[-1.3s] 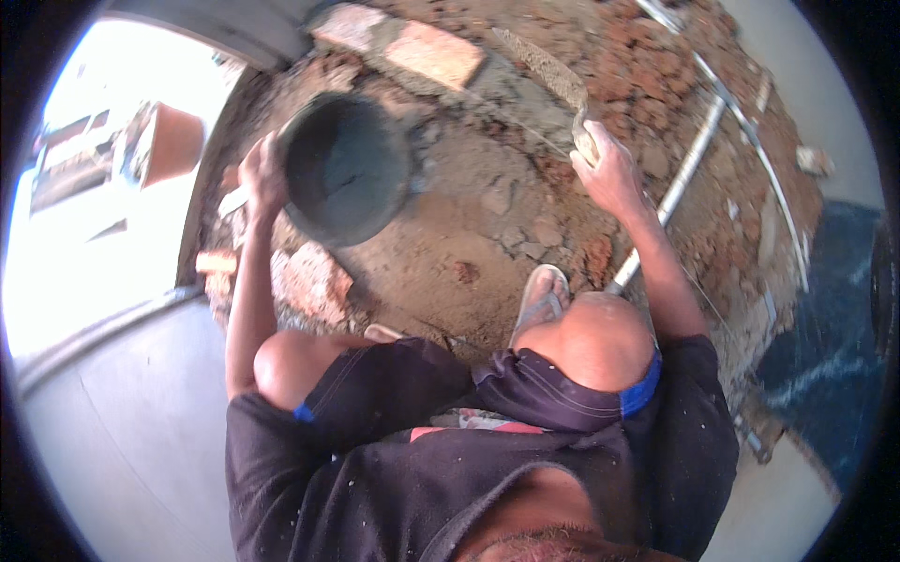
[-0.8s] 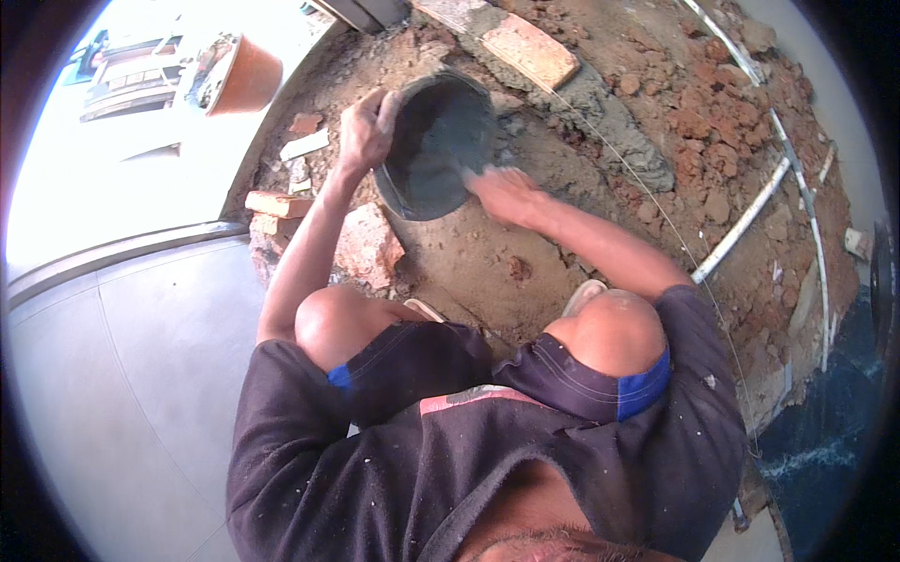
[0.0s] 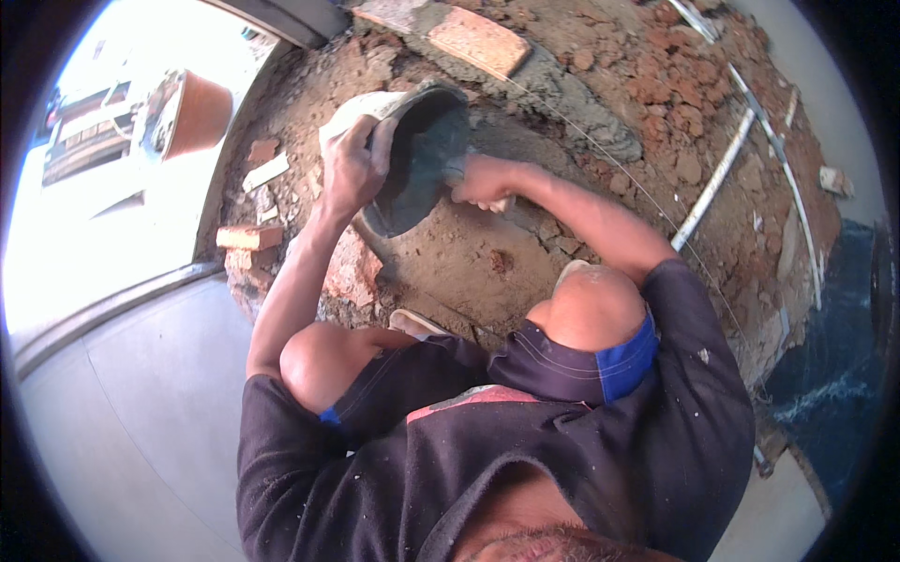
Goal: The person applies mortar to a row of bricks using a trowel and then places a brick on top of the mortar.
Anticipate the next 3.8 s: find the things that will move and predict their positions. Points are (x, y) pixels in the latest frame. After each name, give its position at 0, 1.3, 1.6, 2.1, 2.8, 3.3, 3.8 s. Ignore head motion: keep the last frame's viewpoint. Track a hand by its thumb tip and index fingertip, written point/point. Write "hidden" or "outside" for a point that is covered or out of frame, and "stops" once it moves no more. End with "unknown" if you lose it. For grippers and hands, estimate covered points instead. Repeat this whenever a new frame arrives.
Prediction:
mortar bucket: (405, 155) (335, 156) stops
trowel with wooden handle: (439, 169) (620, 87) (595, 102) (606, 117) (558, 151) (501, 238) (501, 241)
chipped red brick: (353, 267) (353, 267) (353, 267) (353, 267) (344, 250) (353, 262) (407, 269)
left hand: (391, 122)/(381, 135) (259, 177)/(274, 182) (258, 197)/(272, 205) (313, 267)/(304, 267) (359, 285)/(349, 282) (363, 268)/(355, 263) (406, 254)/(415, 246)
right hand: (461, 198)/(460, 192) (623, 154)/(634, 125) (612, 163)/(618, 140) (621, 171)/(627, 150) (592, 219)/(591, 192) (539, 276)/(537, 251) (487, 257)/(459, 223)

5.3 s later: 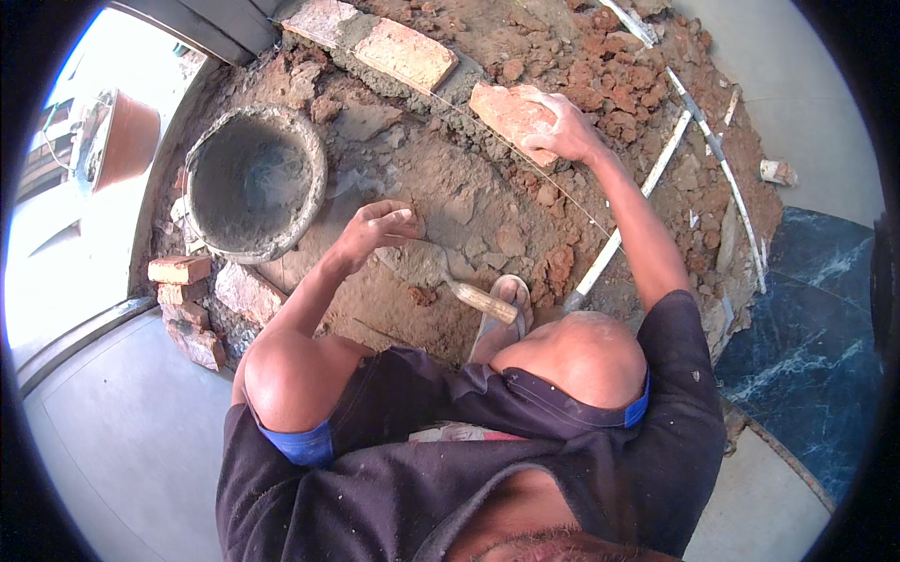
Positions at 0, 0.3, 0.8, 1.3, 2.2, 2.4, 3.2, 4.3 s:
trowel with wooden handle: (425, 263) (425, 263) (425, 263) (425, 263) (425, 263) (425, 263) (545, 102) (531, 67)
chipped red brick: (513, 121) (497, 119) (486, 114) (484, 109) (495, 111) (500, 113) (502, 119) (495, 117)
left hand: (407, 211)/(413, 212) (380, 205)/(387, 204) (379, 209)/(386, 210) (417, 174)/(413, 171) (459, 114)/(465, 81) (463, 120)/(484, 94) (455, 117)/(484, 100) (465, 114)/(476, 96)
right hand: (527, 143)/(529, 97) (513, 142)/(509, 101) (501, 141)/(497, 98) (492, 141)/(493, 92) (494, 147)/(508, 107) (470, 288)/(476, 264) (547, 162)/(540, 169) (532, 122)/(518, 135)

